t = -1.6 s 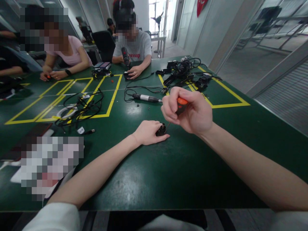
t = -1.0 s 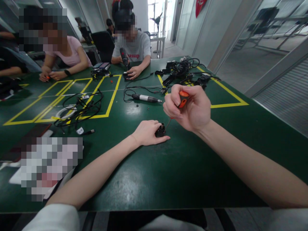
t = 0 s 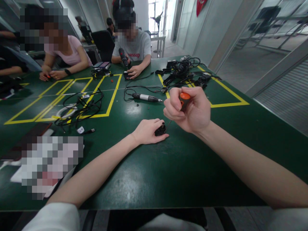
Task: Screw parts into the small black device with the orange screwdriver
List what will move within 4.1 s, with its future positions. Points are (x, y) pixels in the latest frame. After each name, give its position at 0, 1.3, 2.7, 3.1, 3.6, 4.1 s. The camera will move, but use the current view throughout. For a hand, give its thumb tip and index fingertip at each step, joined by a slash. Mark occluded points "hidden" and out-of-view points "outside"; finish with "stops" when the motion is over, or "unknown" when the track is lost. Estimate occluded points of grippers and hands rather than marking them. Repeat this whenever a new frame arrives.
left hand: (168, 136)/(161, 130) (168, 136)/(160, 132) (161, 137)/(159, 129) stops
right hand: (181, 80)/(183, 102) (183, 80)/(181, 99) (183, 83)/(176, 100) (184, 82)/(178, 97) (184, 79)/(178, 99) (182, 79)/(179, 101)

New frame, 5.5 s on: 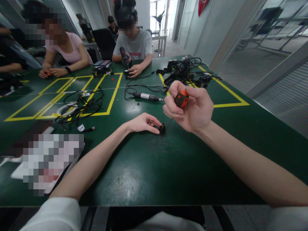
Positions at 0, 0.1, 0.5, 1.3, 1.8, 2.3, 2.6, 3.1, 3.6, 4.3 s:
left hand: (161, 135)/(162, 129) (160, 135)/(162, 129) (161, 138)/(166, 127) (162, 138)/(163, 129) (162, 138)/(163, 129) (162, 138)/(163, 129) (162, 138)/(163, 129) (162, 138)/(163, 129) (160, 125)/(162, 128) (164, 122)/(161, 130)

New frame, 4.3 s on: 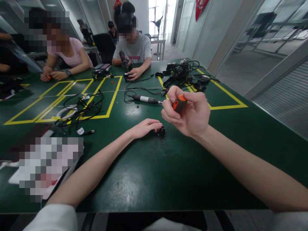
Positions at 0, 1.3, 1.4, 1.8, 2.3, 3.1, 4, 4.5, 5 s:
left hand: (163, 125)/(160, 133) (164, 127)/(161, 132) (164, 127)/(161, 132) (164, 126)/(161, 132) (163, 125)/(160, 133) (163, 127)/(161, 132) (158, 132)/(163, 130) (161, 140)/(160, 132) (162, 140)/(157, 132)
right hand: (184, 89)/(179, 103) (184, 83)/(181, 104) (182, 86)/(181, 104) (179, 81)/(180, 108) (178, 85)/(178, 105) (179, 87)/(178, 106) (185, 82)/(181, 107) (181, 80)/(180, 106) (178, 82)/(179, 109)

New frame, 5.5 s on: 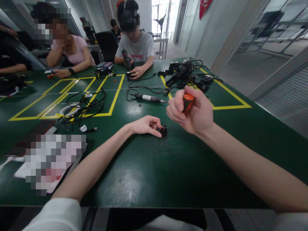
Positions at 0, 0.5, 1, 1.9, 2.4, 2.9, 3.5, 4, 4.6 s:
orange and black screwdriver: (184, 107) (183, 108) (181, 107) (186, 105) (185, 109) (179, 108) (178, 108) (178, 111) (180, 111)
left hand: (163, 138)/(159, 131) (163, 124)/(164, 125) (165, 121)/(160, 126) (165, 122)/(160, 126) (159, 139)/(165, 132) (163, 141)/(163, 133) stops
right hand: (185, 78)/(184, 105) (184, 80)/(182, 103) (183, 82)/(183, 104) (185, 80)/(186, 101) (186, 81)/(186, 106) (182, 84)/(180, 105) (157, 113)/(165, 112) (167, 123)/(172, 120) (168, 125)/(171, 121)

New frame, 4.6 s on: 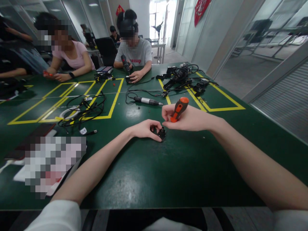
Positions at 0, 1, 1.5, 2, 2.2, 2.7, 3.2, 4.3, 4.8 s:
right hand: (166, 127)/(169, 123) (168, 128)/(170, 122) (167, 126)/(167, 120) (165, 126)/(167, 121) (166, 127)/(168, 123) (165, 127)/(166, 122) (165, 126)/(166, 120) (164, 126)/(166, 121) (165, 126)/(163, 120)

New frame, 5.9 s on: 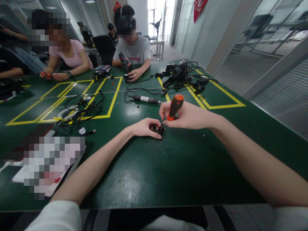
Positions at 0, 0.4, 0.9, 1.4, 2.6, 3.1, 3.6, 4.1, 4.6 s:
orange and black screwdriver: (173, 112) (174, 112) (177, 112) (177, 112) (172, 110) (169, 112) (173, 105) (177, 108) (179, 107)
right hand: (164, 126)/(164, 121) (165, 124)/(166, 121) (165, 126)/(166, 122) (159, 124)/(166, 121) (161, 126)/(166, 112) (170, 122)/(164, 122) (189, 84)/(172, 115) (189, 77)/(177, 110) (174, 83)/(180, 104)

